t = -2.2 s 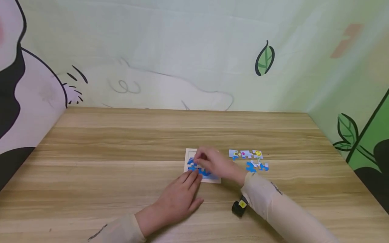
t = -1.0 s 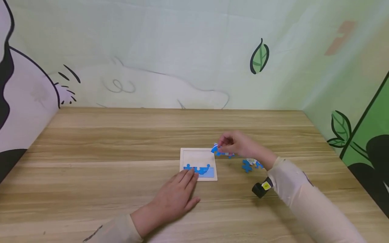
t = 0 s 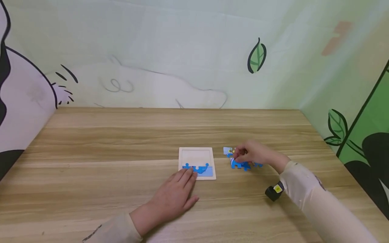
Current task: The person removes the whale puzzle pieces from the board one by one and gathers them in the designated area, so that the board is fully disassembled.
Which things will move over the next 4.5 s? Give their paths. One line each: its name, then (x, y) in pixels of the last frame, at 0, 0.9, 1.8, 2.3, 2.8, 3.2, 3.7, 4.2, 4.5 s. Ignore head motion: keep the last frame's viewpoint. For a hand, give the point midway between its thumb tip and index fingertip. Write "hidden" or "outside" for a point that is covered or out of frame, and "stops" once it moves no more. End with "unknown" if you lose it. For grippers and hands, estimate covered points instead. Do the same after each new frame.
light blue corner puzzle piece: (207, 171) (207, 171) (206, 171) (207, 171) (207, 170) (210, 167) (229, 160) (251, 165) (259, 167)
right hand: (230, 158) (221, 155) (204, 164) (204, 166) (204, 164) (206, 161) (225, 153) (245, 157) (252, 160)

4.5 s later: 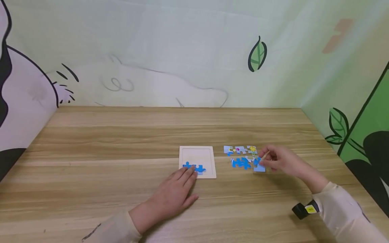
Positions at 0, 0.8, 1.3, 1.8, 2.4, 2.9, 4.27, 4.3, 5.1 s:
light blue corner puzzle piece: (260, 166) (261, 176) stops
blue puzzle piece with pale straight edge: (199, 169) (199, 169) (199, 169) (199, 169) (198, 169) (197, 169) (215, 160) (217, 160) (241, 168)
right hand: (252, 158) (254, 162) (236, 155) (211, 157) (199, 162) (195, 164) (212, 154) (213, 154) (234, 161)

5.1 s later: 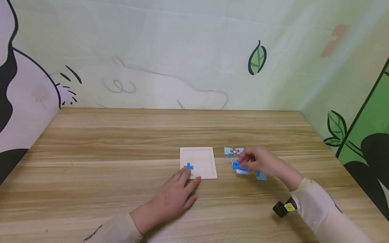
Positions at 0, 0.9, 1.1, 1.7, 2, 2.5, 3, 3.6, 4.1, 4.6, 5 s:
blue puzzle piece with pale straight edge: (242, 169) (249, 175) stops
blue corner puzzle piece with yellow detail: (188, 167) (188, 167) (188, 167) (188, 167) (188, 167) (188, 167) (189, 169) (190, 169) (191, 168) (198, 162) (209, 161)
right hand: (234, 162) (242, 168) (242, 168) (234, 162) (218, 160) (196, 161) (188, 165) (188, 164) (189, 160) (197, 155) (207, 153)

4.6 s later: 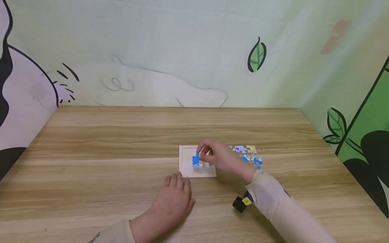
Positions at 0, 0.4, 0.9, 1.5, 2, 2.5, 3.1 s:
blue corner puzzle piece with yellow detail: (197, 161) (209, 159) (222, 166) (232, 172) (234, 174) stops
right hand: (196, 153) (207, 151) (219, 157) (227, 163) (230, 164) (231, 161) (230, 150)

